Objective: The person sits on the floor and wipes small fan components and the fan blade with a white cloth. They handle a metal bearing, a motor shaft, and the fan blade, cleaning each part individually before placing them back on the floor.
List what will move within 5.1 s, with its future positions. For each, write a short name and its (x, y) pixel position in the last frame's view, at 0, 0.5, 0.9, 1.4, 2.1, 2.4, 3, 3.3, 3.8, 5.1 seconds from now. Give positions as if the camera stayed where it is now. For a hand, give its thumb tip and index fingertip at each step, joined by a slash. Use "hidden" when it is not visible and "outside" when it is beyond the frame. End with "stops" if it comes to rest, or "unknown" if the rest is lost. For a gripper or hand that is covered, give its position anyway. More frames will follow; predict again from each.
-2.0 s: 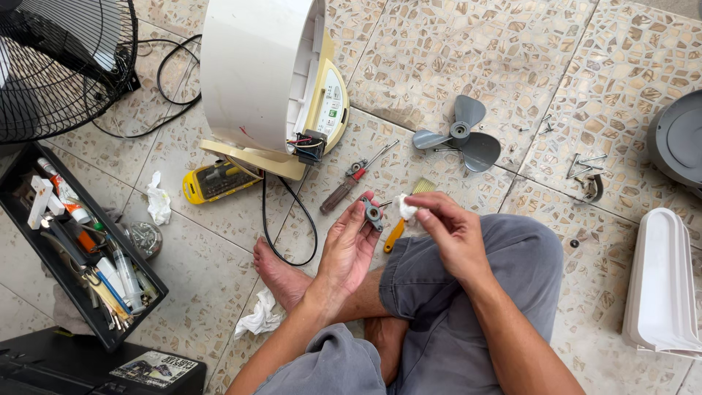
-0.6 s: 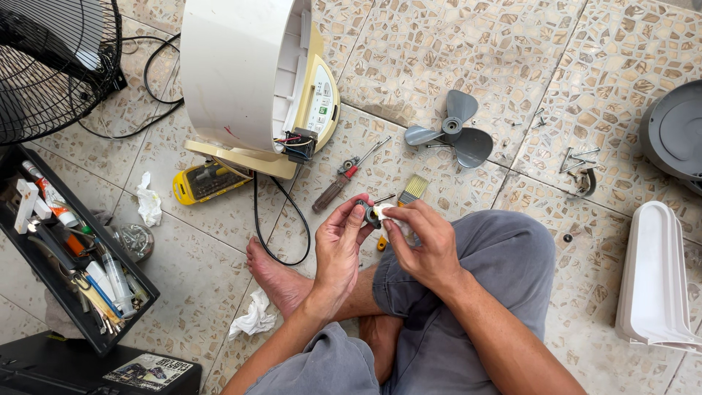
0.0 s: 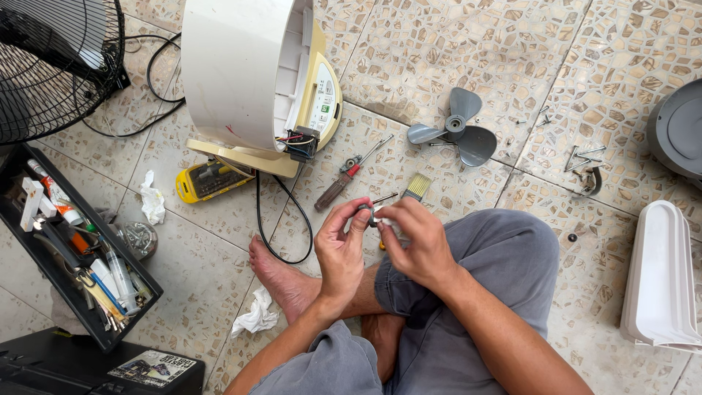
small grey metal bearing bracket: (367, 215) (368, 213) (368, 212) (371, 217) (374, 216) (376, 219) (371, 215) (372, 215) (382, 216) (388, 215)
small white tissue wad: (383, 219) (408, 240) (404, 233) (420, 212) (415, 214) (408, 219) (383, 222) (387, 222) (395, 226) (400, 217)
left hand: (366, 213)/(366, 199) (396, 232)/(398, 221) (351, 209)/(359, 194) (352, 211)/(364, 197) (360, 214)/(367, 200) (364, 217)/(373, 202) (365, 215)/(372, 204) (371, 216)/(374, 203) (387, 222)/(385, 205) (390, 222)/(389, 207)
right hand: (383, 226)/(381, 213) (407, 222)/(391, 215) (408, 219)/(400, 213) (416, 219)/(411, 204) (406, 223)/(416, 195) (407, 224)/(409, 210) (399, 235)/(379, 218) (401, 232)/(385, 218) (398, 229)/(398, 218) (398, 221)/(397, 220)

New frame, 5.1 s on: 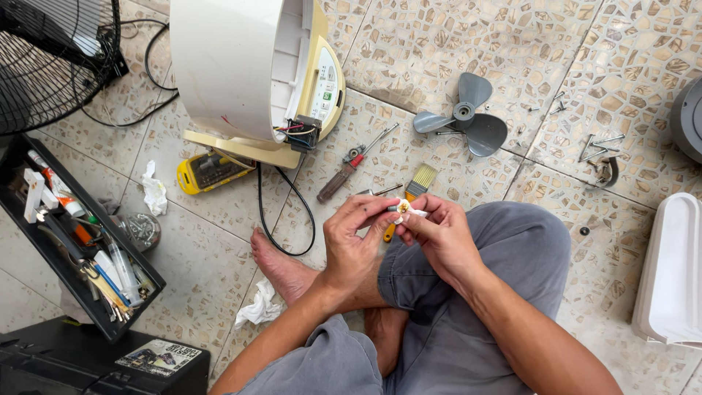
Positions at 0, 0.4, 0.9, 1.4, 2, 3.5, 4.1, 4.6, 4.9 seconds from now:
small grey metal bearing bracket: (393, 208) (387, 202) (360, 201) (371, 217) (371, 220) (376, 217) (382, 218) (388, 219) (382, 208)
small white tissue wad: (407, 210) (401, 207) (440, 192) (435, 194) (431, 199) (385, 222) (401, 223) (419, 227) (419, 211)
left hand: (395, 216)/(394, 200) (391, 211)/(390, 195) (343, 197)/(350, 185) (353, 209)/(364, 196) (353, 211)/(365, 197) (366, 212)/(375, 202) (398, 233)/(402, 216) (389, 226)/(386, 211) (359, 206)/(365, 198)
right hand: (405, 214)/(404, 212) (401, 213)/(402, 207) (448, 199)/(442, 193) (445, 203)/(440, 189) (441, 207)/(433, 192) (393, 238)/(386, 219) (403, 222)/(395, 221) (427, 221)/(418, 225) (428, 218)/(422, 204)

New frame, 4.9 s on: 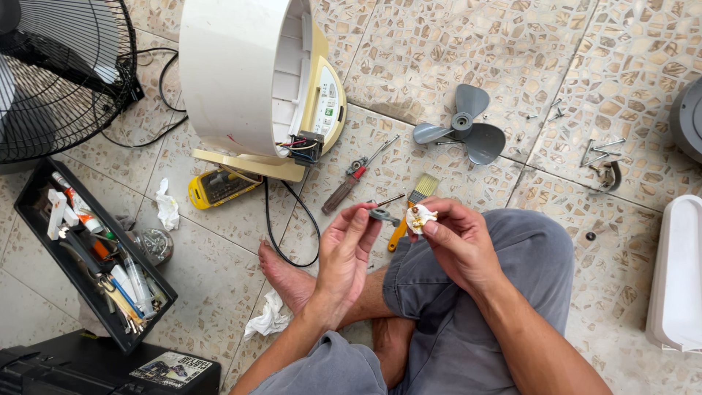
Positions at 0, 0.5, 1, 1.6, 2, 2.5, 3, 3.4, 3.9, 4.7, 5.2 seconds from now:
small grey metal bearing bracket: (383, 216) (405, 219) (398, 224) (393, 216) (393, 214) (398, 220) (404, 227) (405, 224) (407, 225) (388, 217) (395, 219)
small white tissue wad: (419, 218) (441, 192) (413, 214) (403, 205) (404, 201) (447, 202) (435, 207) (439, 214) (440, 214) (440, 218) (415, 223)
left hand: (360, 215)/(366, 206) (385, 222)/(391, 219) (387, 223)/(389, 222) (382, 222)/(387, 221) (380, 222)/(382, 220) (378, 226)/(375, 227) (393, 240)/(391, 210) (397, 240)/(396, 210) (399, 242)/(398, 210) (384, 229)/(377, 206) (390, 233)/(387, 214)
right hand: (429, 225)/(422, 211) (441, 204)/(445, 185) (408, 226)/(425, 219) (399, 211)/(416, 208) (398, 208)/(415, 207) (436, 207)/(455, 193) (420, 221)/(437, 201) (418, 215)/(436, 207) (419, 215)/(436, 206) (431, 226)/(437, 212) (407, 225)/(417, 211)

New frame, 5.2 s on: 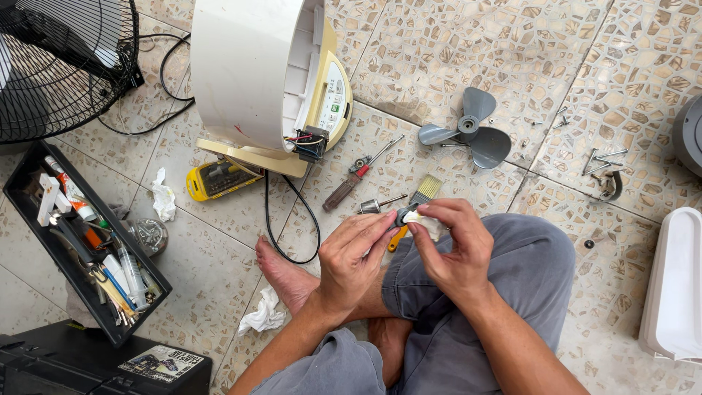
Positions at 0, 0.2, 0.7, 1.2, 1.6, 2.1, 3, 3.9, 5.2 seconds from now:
small grey metal bearing bracket: (400, 217) (399, 216) (384, 216) (372, 219) (368, 226) (368, 230) (378, 234) (375, 223) (379, 206)
small white tissue wad: (420, 222) (407, 219) (399, 221) (391, 225) (383, 234) (372, 244) (423, 239) (385, 238) (422, 207)
left hand: (394, 230)/(393, 211) (394, 229)/(392, 211) (387, 228)/(382, 206) (374, 228)/(374, 210) (371, 236)/(369, 217) (362, 236)/(371, 226) (364, 226)/(376, 220) (375, 226)/(376, 218) (365, 211)/(359, 185)
right hand: (411, 224)/(423, 209) (406, 223)/(410, 214) (395, 225)/(396, 213) (383, 228)/(386, 216) (378, 238)/(379, 227) (378, 257)/(366, 243) (410, 243)/(412, 230) (385, 238)/(388, 230) (433, 207)/(428, 192)

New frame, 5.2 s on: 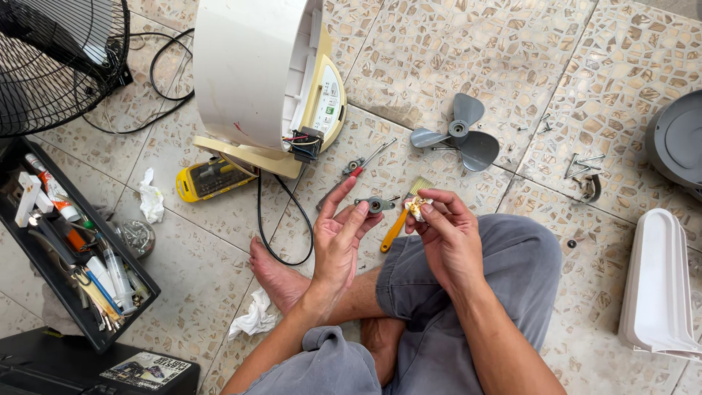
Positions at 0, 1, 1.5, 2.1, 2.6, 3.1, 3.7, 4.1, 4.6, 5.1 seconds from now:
small grey metal bearing bracket: (375, 205) (375, 211) (396, 220) (394, 233) (392, 229) (393, 223) (392, 215) (393, 214) (380, 222) (356, 222)
small white tissue wad: (417, 206) (565, 182) (405, 230) (398, 224) (392, 228) (408, 221) (399, 235) (392, 237) (586, 220) hidden
left hand: (361, 210)/(356, 185) (360, 215)/(369, 210) (380, 223)/(390, 219) (381, 230)/(390, 224) (378, 229)/(387, 221) (378, 227)/(387, 224) (376, 226)/(383, 217) (376, 225)/(387, 212) (370, 228)/(375, 214) (344, 228)/(350, 213)
right hand: (427, 205)/(422, 192) (571, 177)/(578, 171) (412, 230)/(418, 215) (402, 222)/(409, 212) (396, 229)/(403, 217) (414, 226)/(423, 218) (402, 241)/(405, 225) (400, 236)/(392, 223) (588, 225)/(601, 212) (525, 222)/(537, 204)

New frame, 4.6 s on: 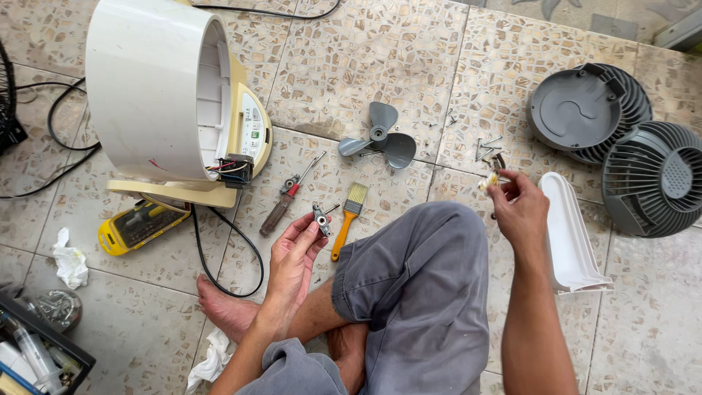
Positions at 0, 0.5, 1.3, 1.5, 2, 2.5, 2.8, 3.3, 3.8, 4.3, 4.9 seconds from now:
small grey metal bearing bracket: (321, 219) (299, 225) (307, 236) (307, 232) (290, 241) (323, 224) (315, 209) (322, 207) (328, 211) (319, 215) (319, 208)
small white tissue wad: (488, 182) hidden hidden hidden hidden (465, 212) stops
crumpled white tissue: (69, 261) (69, 261) (74, 241) (135, 245) (301, 233) (339, 214) (340, 210) (326, 230) (335, 228) (344, 220) (320, 222)
left hand: (313, 226)/(316, 214) (288, 233)/(292, 219) (84, 262)/(54, 258) (107, 277)/(93, 263) (278, 253)/(283, 227) (320, 238)/(322, 216) (310, 222)/(314, 204) (312, 222)/(321, 207) (324, 228)/(323, 210) (310, 227)/(314, 213) (309, 225)/(315, 211)
right hand: (493, 188)/(500, 176) (444, 193)/(450, 177) (306, 241)/(301, 234) (307, 238)/(301, 230) (300, 251)/(292, 230) (333, 232)/(327, 212) (336, 224)/(339, 220) (337, 223)/(332, 200) (335, 220)/(338, 214) (349, 211)/(350, 202) (326, 223)/(327, 212)

